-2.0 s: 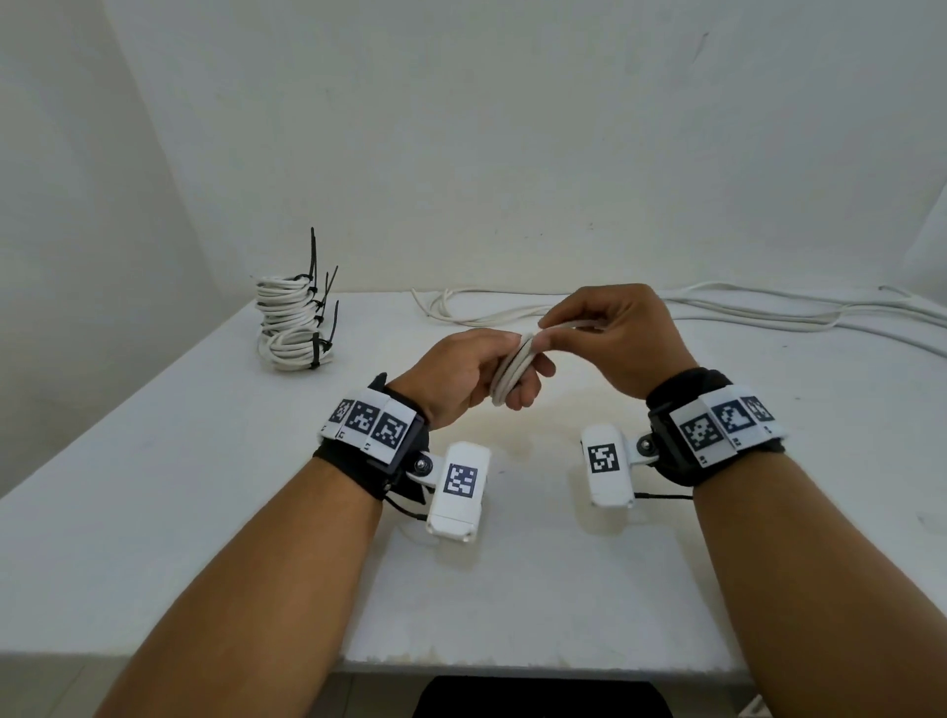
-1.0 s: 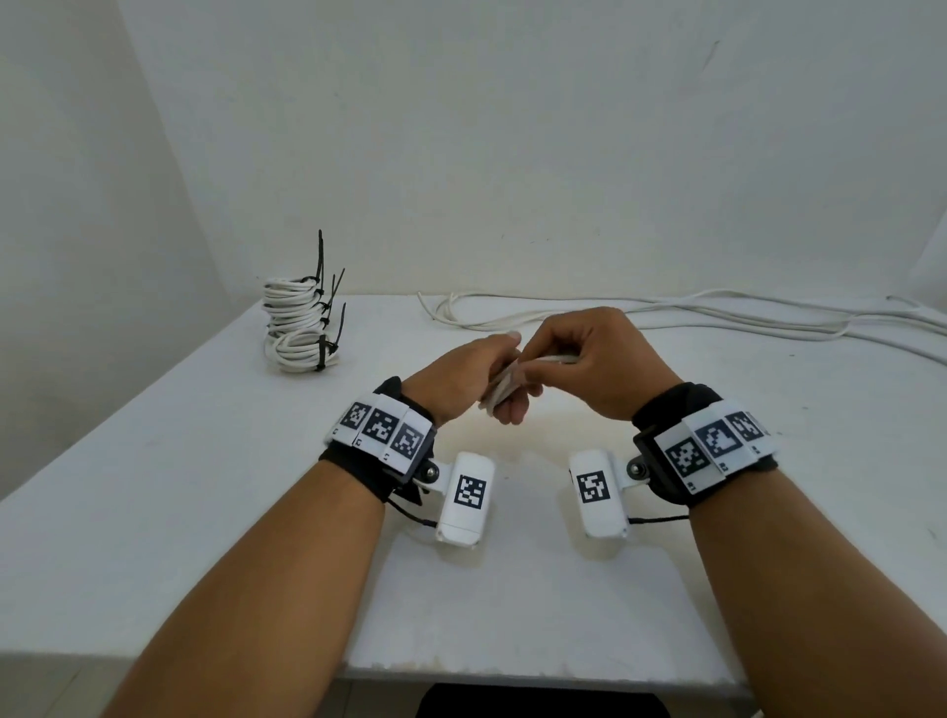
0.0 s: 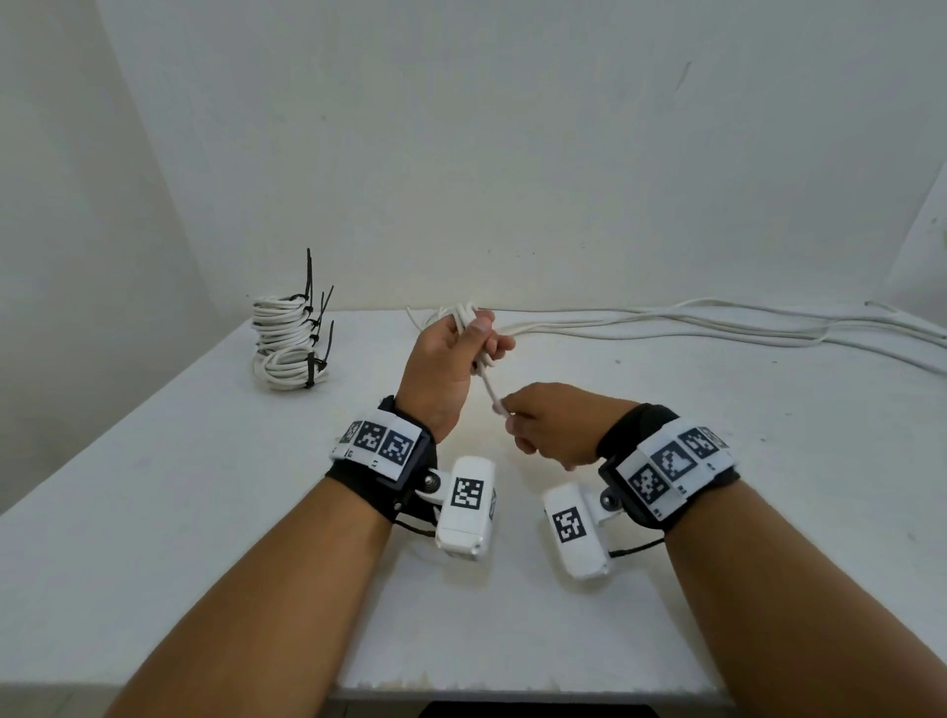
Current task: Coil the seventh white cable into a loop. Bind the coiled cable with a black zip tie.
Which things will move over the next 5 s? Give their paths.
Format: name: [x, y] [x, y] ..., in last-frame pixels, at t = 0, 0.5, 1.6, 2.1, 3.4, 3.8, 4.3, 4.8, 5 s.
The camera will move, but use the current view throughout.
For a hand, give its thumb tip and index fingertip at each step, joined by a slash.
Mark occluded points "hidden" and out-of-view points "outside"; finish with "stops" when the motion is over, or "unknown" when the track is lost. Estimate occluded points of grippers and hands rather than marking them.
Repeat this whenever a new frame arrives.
white cable: [472, 335] [503, 398] [522, 366] [769, 405] [801, 428] [635, 380] [534, 385] [502, 357] [535, 375]
black zip tie: hidden hidden hidden hidden hidden [725, 382] [552, 368] [546, 368] [521, 360]
left hand: [482, 323]/[496, 328] [517, 329]/[524, 407] [521, 309]/[526, 321] [764, 364]/[758, 381] [788, 382]/[808, 411] [629, 335]/[611, 353] [522, 354]/[514, 372] [498, 337]/[492, 349] [528, 349]/[520, 362]
right hand: [516, 420]/[522, 439] [512, 382]/[524, 382] [539, 337]/[543, 362] [801, 373]/[785, 404] [926, 472]/[928, 452] [730, 405]/[726, 368] [558, 382]/[554, 351] [577, 366]/[579, 352] [570, 360]/[585, 347]

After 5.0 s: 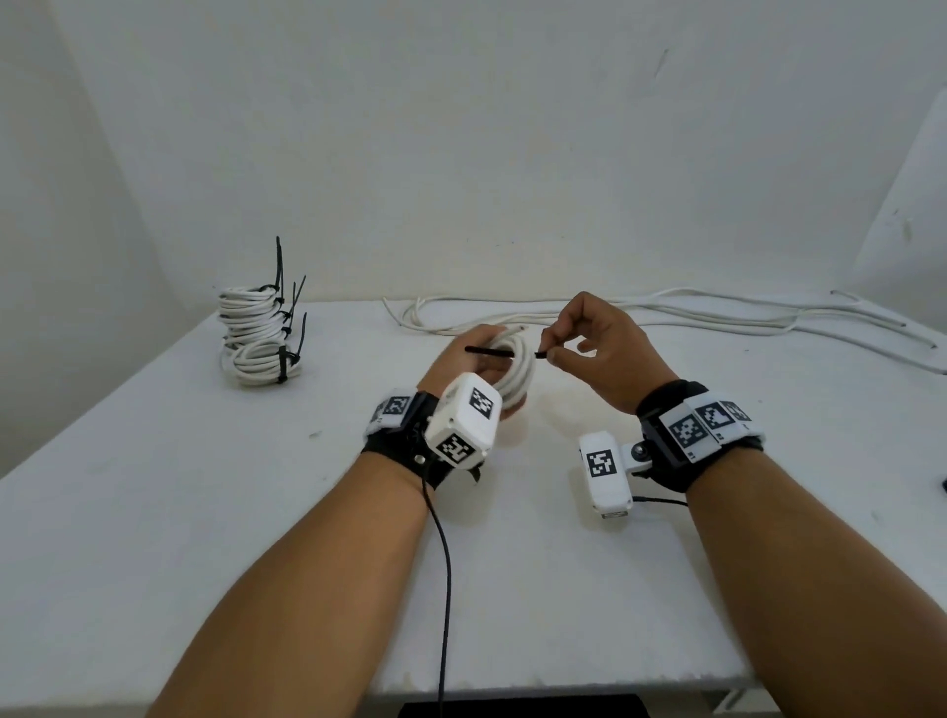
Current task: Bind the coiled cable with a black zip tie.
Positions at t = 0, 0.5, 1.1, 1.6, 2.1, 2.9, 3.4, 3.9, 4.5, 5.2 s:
white cable: [516, 367] [542, 379] [525, 367] [534, 390] [529, 390] [536, 393] [538, 392] [544, 394] [545, 401] [556, 405]
black zip tie: [502, 352] [515, 360] [529, 348] [544, 356] [541, 363] [547, 362] [554, 354] [563, 354] [564, 363] [580, 332]
left hand: [509, 341]/[500, 354] [532, 349]/[532, 355] [509, 330]/[520, 337] [531, 350]/[537, 342] [520, 345]/[522, 348] [539, 348]/[537, 348] [544, 346]/[544, 345] [552, 341]/[558, 344] [551, 350]/[559, 354] [570, 350]/[562, 371]
right hand: [551, 352]/[567, 339] [543, 356]/[582, 346] [535, 379]/[526, 358] [548, 353]/[542, 347] [549, 341]/[570, 325] [553, 358]/[550, 340] [562, 348]/[553, 337] [569, 330]/[587, 324] [567, 332]/[564, 341] [565, 324]/[572, 347]

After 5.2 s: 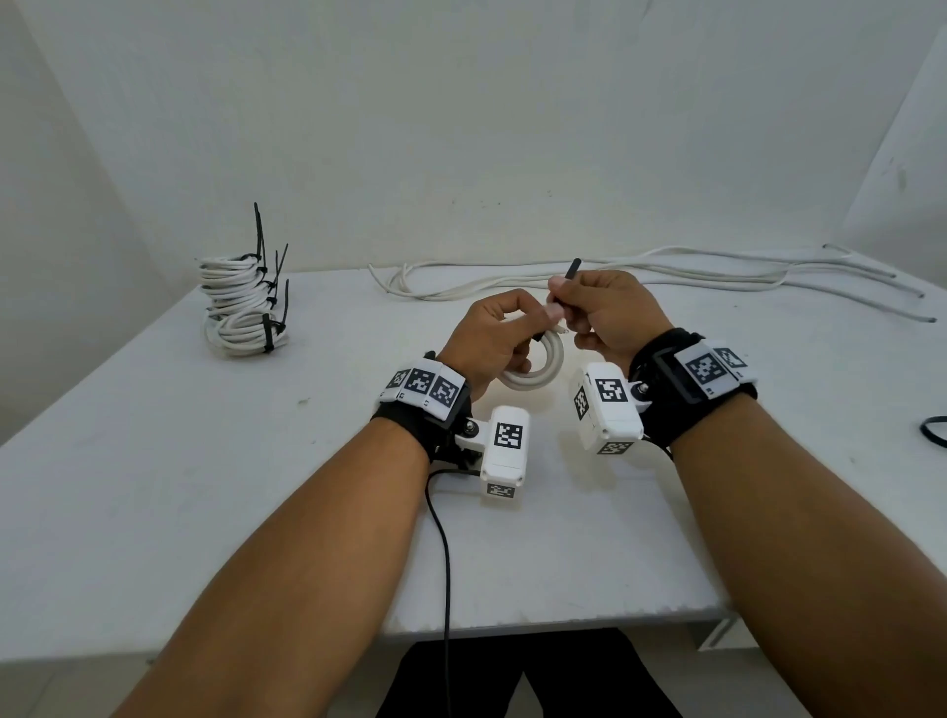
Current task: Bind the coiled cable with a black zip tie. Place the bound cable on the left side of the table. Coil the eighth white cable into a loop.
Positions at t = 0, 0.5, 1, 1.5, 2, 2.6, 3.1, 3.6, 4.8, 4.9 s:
white cable: [537, 360] [507, 324] [361, 268] [229, 275] [248, 313] [252, 304] stops
black zip tie: [564, 289] [503, 273] [342, 211] [247, 240] [294, 301] stops
white cable: hidden hidden hidden hidden hidden hidden hidden [461, 290] [473, 310] [480, 325]
left hand: [553, 308]/[545, 328] [495, 278]/[505, 289] [368, 258]/[356, 231] [248, 291]/[230, 263] [274, 302]/[274, 297] [283, 258]/[297, 259] [428, 292]/[435, 276] [456, 267]/[460, 277] [462, 286]/[479, 283] [465, 293]/[479, 288]
right hand: [549, 281]/[556, 304] [547, 296]/[531, 310] [499, 387]/[538, 337] [503, 385]/[539, 336] [500, 387]/[537, 336] [502, 388]/[537, 339] [501, 389]/[535, 337] [498, 391]/[533, 339] [486, 335]/[498, 361] [495, 354]/[485, 358]

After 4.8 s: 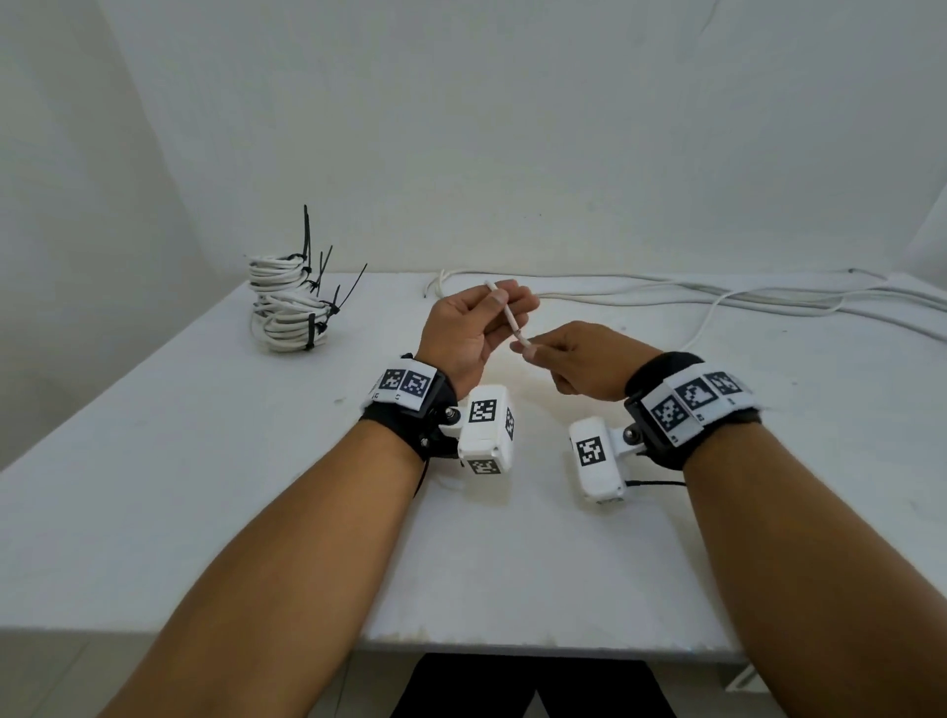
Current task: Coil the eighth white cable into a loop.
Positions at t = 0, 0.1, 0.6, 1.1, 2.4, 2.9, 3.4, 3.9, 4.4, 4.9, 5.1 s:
white cable: [512, 321] [518, 336] [558, 352] [562, 336] [560, 312] [541, 349] [549, 324] [529, 329] [544, 330] [525, 310] [528, 311]
left hand: [503, 296]/[520, 295] [505, 303]/[519, 299] [561, 338]/[586, 364] [558, 313]/[592, 331] [548, 294]/[586, 296] [531, 338]/[536, 360] [536, 286]/[570, 321] [525, 323]/[526, 346] [532, 271]/[552, 329] [521, 277]/[544, 293] [544, 303]/[548, 327]
right hand: [523, 346]/[533, 373] [532, 366]/[521, 369] [582, 317]/[587, 313] [587, 293]/[583, 307] [570, 309]/[578, 359] [548, 368]/[553, 370] [588, 284]/[583, 330] [540, 371]/[534, 379] [581, 293]/[572, 299] [540, 364]/[553, 394] [553, 371]/[565, 399]

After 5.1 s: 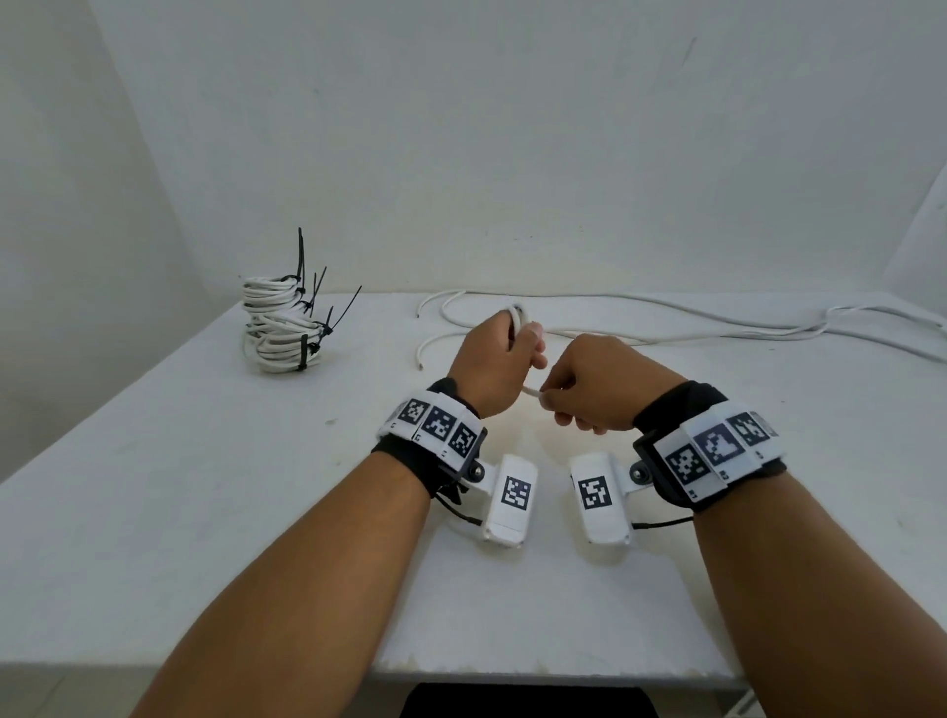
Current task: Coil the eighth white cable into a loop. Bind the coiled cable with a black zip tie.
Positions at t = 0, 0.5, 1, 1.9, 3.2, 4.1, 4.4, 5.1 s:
white cable: [518, 332] [520, 389] [528, 386] [526, 376] [768, 414] [613, 390] [535, 391] [516, 385]
black zip tie: hidden hidden hidden hidden hidden [792, 342] [599, 333] [522, 374]
left hand: [534, 324]/[538, 348] [547, 293]/[550, 375] [530, 289]/[534, 364] [523, 283]/[518, 322] [775, 366]/[751, 385] [623, 342]/[594, 358] [544, 344]/[517, 358] [520, 341]/[526, 347]
right hand: [543, 392]/[556, 419] [530, 356]/[548, 359] [534, 351]/[518, 339] [526, 340]/[526, 334] outside/[939, 424] [794, 320]/[799, 317] [606, 327]/[613, 325] [544, 373]/[529, 346]

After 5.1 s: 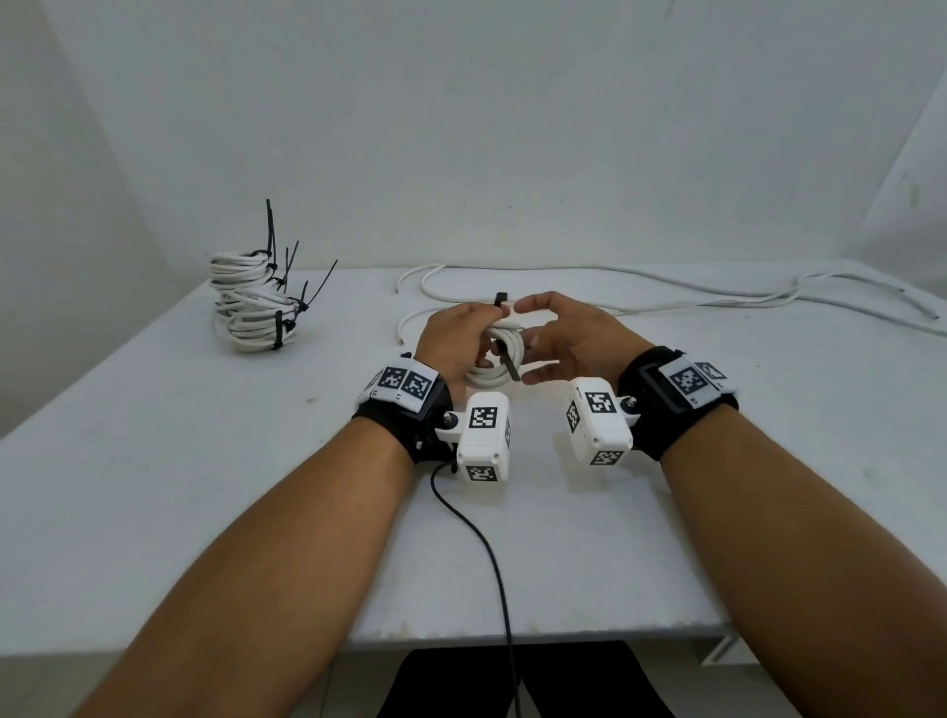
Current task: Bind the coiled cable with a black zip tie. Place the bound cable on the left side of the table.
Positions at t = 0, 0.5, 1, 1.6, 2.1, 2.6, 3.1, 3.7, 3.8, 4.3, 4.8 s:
white cable: [499, 357] [499, 359] [501, 358] [509, 374] [510, 367] [511, 372] [524, 377] [518, 379] [508, 370] [417, 263] [202, 335]
black zip tie: [505, 345] [511, 319] [515, 316] [522, 336] [525, 330] [526, 334] [544, 337] [538, 322] [518, 333] [392, 218] [206, 301]
left hand: [502, 312]/[508, 318] [494, 312]/[494, 330] [491, 311]/[493, 325] [509, 327]/[505, 342] [518, 317]/[520, 327] [521, 317]/[524, 332] [534, 326]/[535, 350] [534, 321]/[536, 347] [521, 309]/[527, 337] [423, 277]/[408, 255] [210, 365]/[195, 337]
right hand: [527, 343]/[511, 317] [513, 307]/[513, 313] [526, 292]/[529, 275] [523, 323]/[530, 316] [529, 307]/[533, 307] [531, 312]/[521, 315] [551, 300]/[562, 313] [531, 296]/[538, 326] [534, 284]/[526, 322] [499, 390]/[525, 345] [503, 397]/[531, 347]

